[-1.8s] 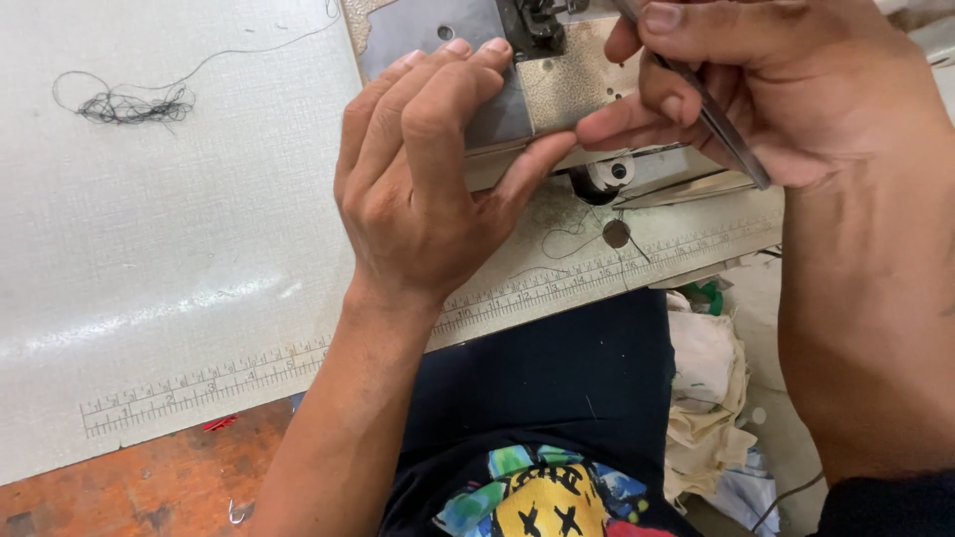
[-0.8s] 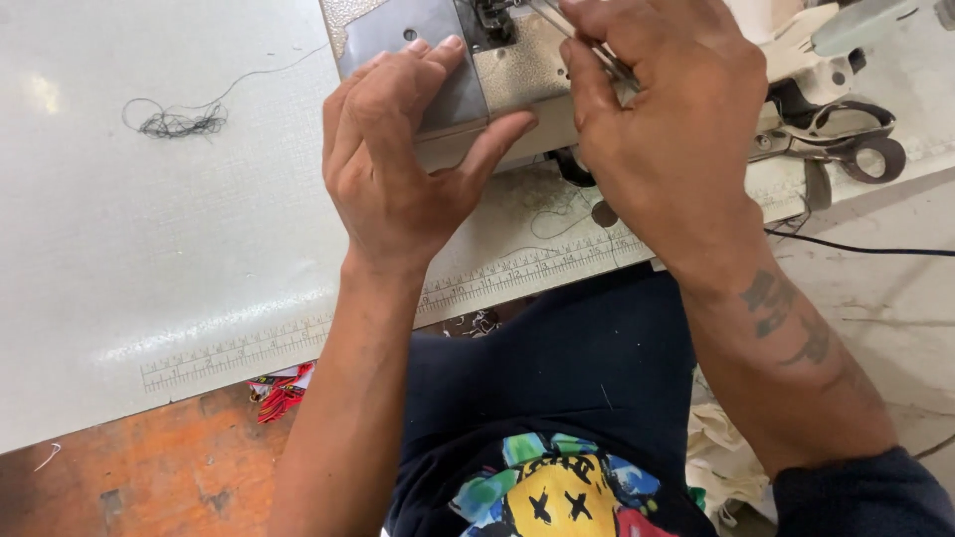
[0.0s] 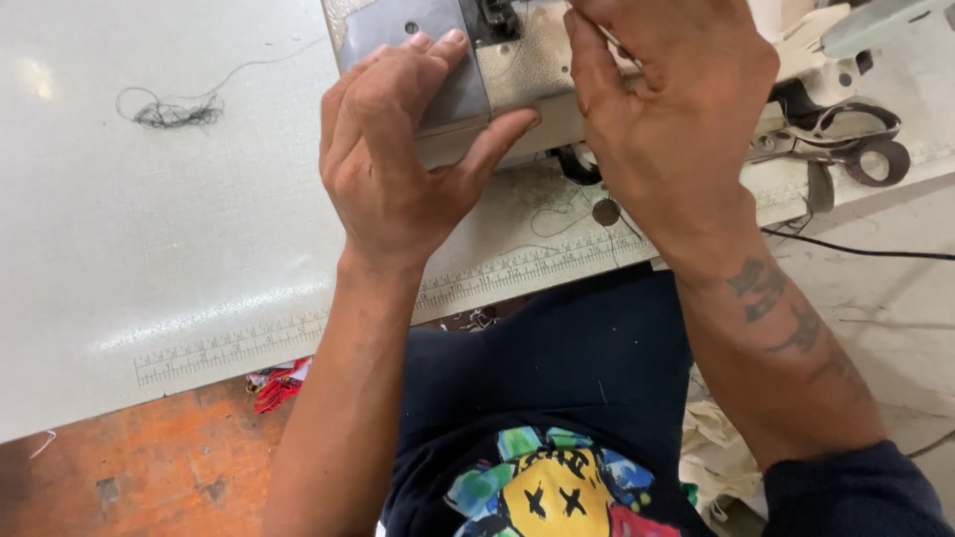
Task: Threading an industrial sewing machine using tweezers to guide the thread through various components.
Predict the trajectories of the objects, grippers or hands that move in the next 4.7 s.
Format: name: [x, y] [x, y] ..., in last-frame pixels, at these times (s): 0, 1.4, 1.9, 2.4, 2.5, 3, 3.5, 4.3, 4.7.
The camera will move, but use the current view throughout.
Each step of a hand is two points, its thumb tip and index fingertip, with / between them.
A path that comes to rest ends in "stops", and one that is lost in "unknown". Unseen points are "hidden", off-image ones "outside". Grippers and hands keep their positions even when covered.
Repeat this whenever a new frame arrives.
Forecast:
curved metal tweezers: [621, 54] [702, 265] [689, 285] [668, 297] [661, 297] [673, 280] [720, 235] [649, 285] [649, 285]
large metal scissors: [785, 143] [785, 143] [785, 143] [785, 143] [785, 143] [785, 143] [785, 143] [758, 162] [774, 217]
black sewing thread strand: hidden [538, 148] [564, 144] [559, 141] [557, 140] [555, 141] [554, 140] [500, 152] [504, 138]
left hand: [541, 112]/[436, 61] [576, 242]/[522, 181] [596, 267]/[533, 242] [589, 271]/[536, 237] [591, 276]/[532, 233] [592, 258]/[597, 257] [583, 258]/[583, 255] [566, 258]/[501, 277] [615, 252]/[545, 277]
right hand: [580, 4]/[576, 7] [669, 250]/[648, 210] [633, 268]/[628, 234] [624, 264]/[615, 239] [626, 261]/[617, 245] [636, 245]/[628, 232] [676, 214]/[658, 184] [681, 191]/[710, 152] [718, 231]/[707, 201]

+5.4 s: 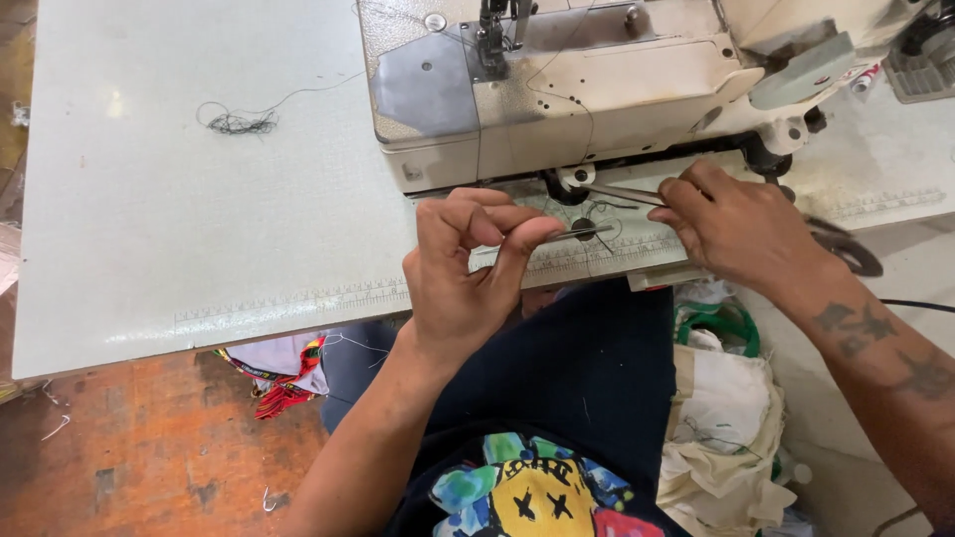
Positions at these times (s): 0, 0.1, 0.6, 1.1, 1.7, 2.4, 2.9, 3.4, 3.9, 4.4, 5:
curved metal tweezers: [564, 234] [564, 234] [564, 234] [564, 234] [512, 230] hidden [455, 192] [505, 96] [523, 63] [503, 60] [520, 74]
large metal scissors: [709, 209] [714, 202] [684, 236] [704, 202] [701, 167] stops
black sewing thread strand: [479, 142] [479, 138] [484, 128] [474, 141] [481, 131] [478, 137] [472, 139] [493, 85] [502, 84] [489, 86] [495, 90]
left hand: [551, 228]/[492, 241] [545, 230]/[488, 240] [572, 220]/[510, 237] [530, 219]/[471, 235] [482, 197]/[420, 213] [513, 221]/[451, 230] [515, 216]/[463, 220] [521, 145]/[483, 99] [510, 136]/[459, 85] [495, 132]/[448, 104] [483, 128]/[445, 104]
right hand: [658, 214]/[670, 198] [664, 207]/[664, 183] [627, 239]/[661, 224] [640, 213]/[640, 173] [518, 244]/[526, 229] [555, 223]/[546, 192] [549, 209]/[544, 193] [546, 109]/[557, 133] [549, 55]/[559, 81] [541, 57]/[559, 100] [560, 62]/[574, 102]

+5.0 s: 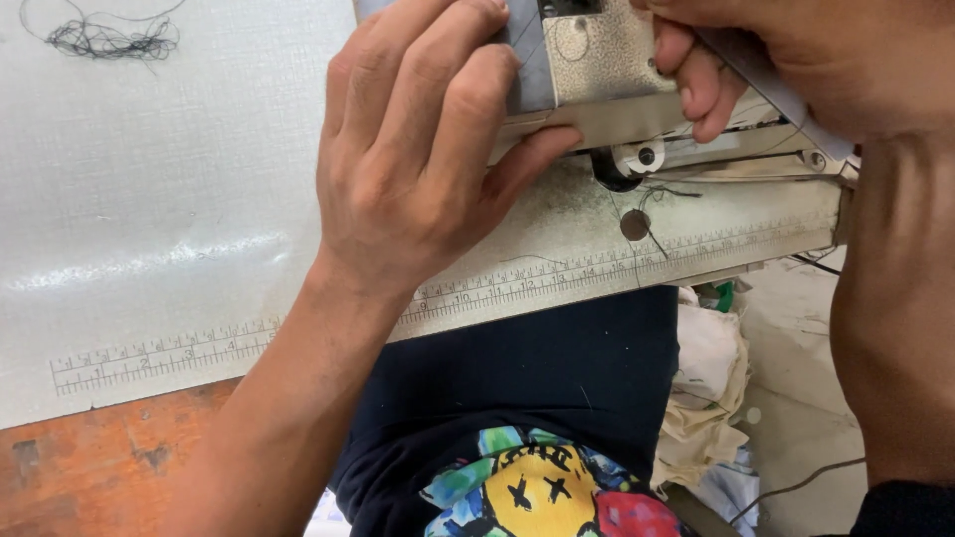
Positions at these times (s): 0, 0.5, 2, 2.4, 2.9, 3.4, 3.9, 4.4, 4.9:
curved metal tweezers: [754, 72] [753, 76] [752, 61] [752, 61] [812, 141] [752, 161] outside outside outside
black sewing thread strand: [569, 37] [570, 39] [569, 34] [576, 34] [577, 41] [577, 41] outside outside outside
left hand: [576, 130]/[499, 70] [578, 131]/[502, 71] [579, 128]/[502, 69] [578, 125]/[499, 72] [609, 211]/[511, 49] [432, 168]/[444, 269] outside outside/[444, 6] outside/[442, 3]
right hand: outside/[657, 54] outside/[646, 31] outside/[645, 8] outside/[648, 25] [743, 47]/[728, 58] [602, 265]/[596, 218] [581, 262]/[579, 225] stops

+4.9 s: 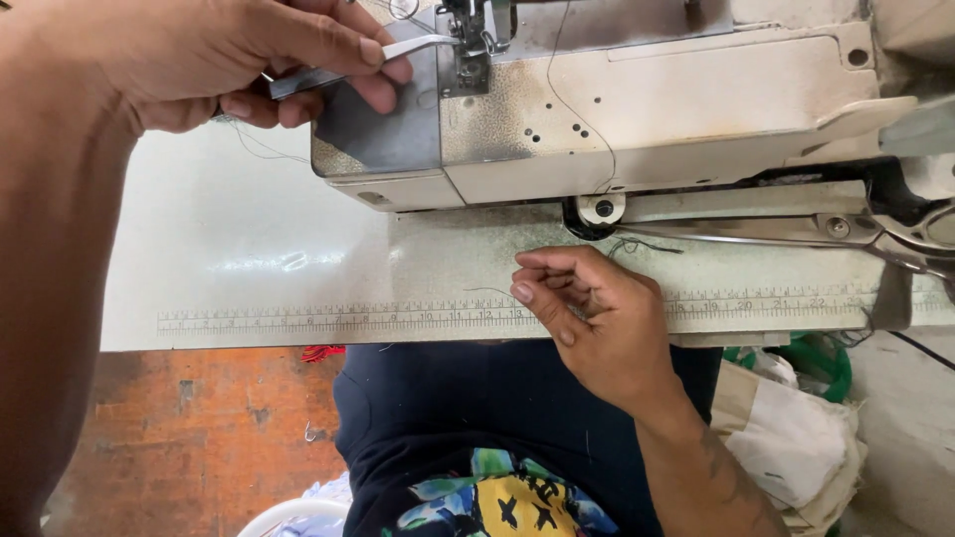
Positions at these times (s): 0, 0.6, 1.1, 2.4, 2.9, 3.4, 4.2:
curved metal tweezers: [328, 73] hidden hidden hidden [227, 144] [702, 387] hidden
black sewing thread strand: [446, 67] hidden hidden hidden outside stops
black sewing thread strand: [575, 113] [575, 113] [575, 113] [575, 113] [575, 113] [552, 22] [515, 74]
left hand: [379, 67]/[397, 80] outside/[258, 11] [358, 10]/[350, 34] unknown
right hand: [517, 292]/[521, 262] [521, 279]/[525, 255] [518, 281]/[525, 258] [518, 288]/[523, 263] [497, 353]/[512, 268] [620, 301]/[643, 259] [648, 14]/[568, 39]

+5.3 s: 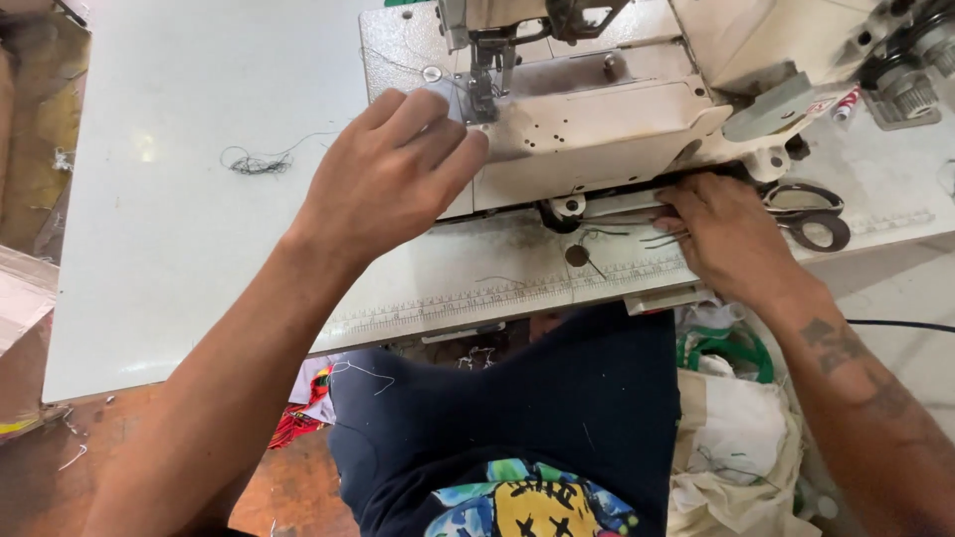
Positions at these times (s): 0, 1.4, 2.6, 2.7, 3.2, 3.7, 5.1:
curved metal tweezers: [668, 239] [668, 239] [535, 87] [535, 74] [523, 85] [522, 106] [552, 186]
large metal scissors: [724, 212] [722, 232] [729, 195] stops
black sewing thread strand: [500, 127] [538, 202] [471, 156] [471, 157] [466, 157] [472, 163] [508, 161]
left hand: [446, 113]/[453, 153] [537, 212]/[535, 210] [502, 185]/[504, 203] [501, 188]/[502, 204] [460, 197]/[459, 203] [462, 199]/[465, 201] [520, 194]/[522, 191]
right hand: [663, 222]/[661, 190] [651, 242]/[642, 213] [470, 100]/[470, 113] [472, 100]/[471, 117] [465, 56]/[476, 86] [487, 74]/[490, 106] [557, 201]/[548, 194]

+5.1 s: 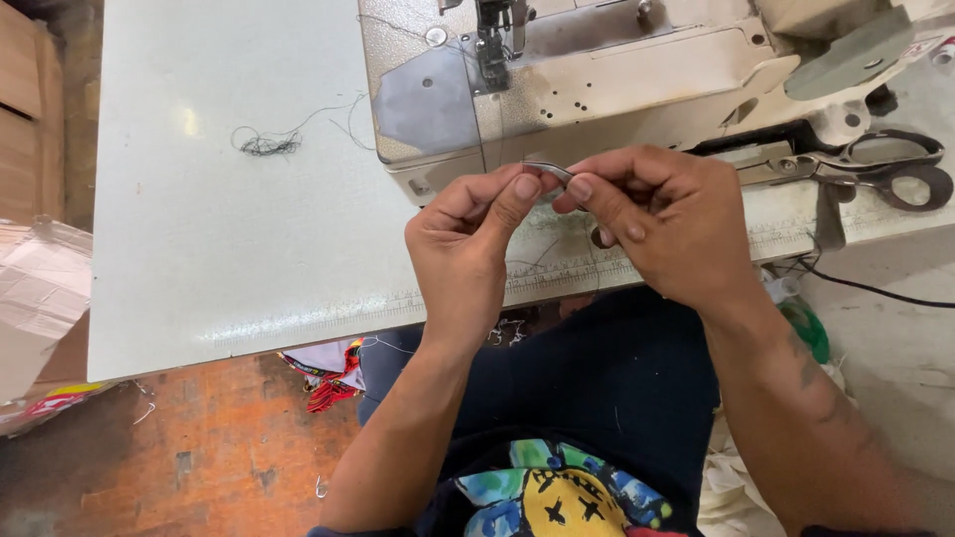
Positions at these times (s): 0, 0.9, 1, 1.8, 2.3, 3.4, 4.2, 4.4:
curved metal tweezers: [564, 176] [603, 103] [604, 102] [578, 112] [567, 104] [576, 105] stops
black sewing thread strand: [519, 142] [517, 102] [517, 100] [512, 91] [508, 83] [498, 97] stops
left hand: [530, 181]/[534, 177] [476, 137]/[466, 111] [465, 136]/[464, 114] [419, 137]/[433, 129] [392, 152]/[385, 138] [394, 150]/[375, 142] [394, 153]/[378, 148] [394, 152]/[380, 149]
right hand: [575, 186]/[567, 178] [545, 55]/[547, 88] [550, 50]/[549, 84] [560, 67]/[549, 79] [549, 67]/[545, 76] [546, 61]/[550, 74] [541, 69]/[539, 88] [540, 66]/[540, 87]

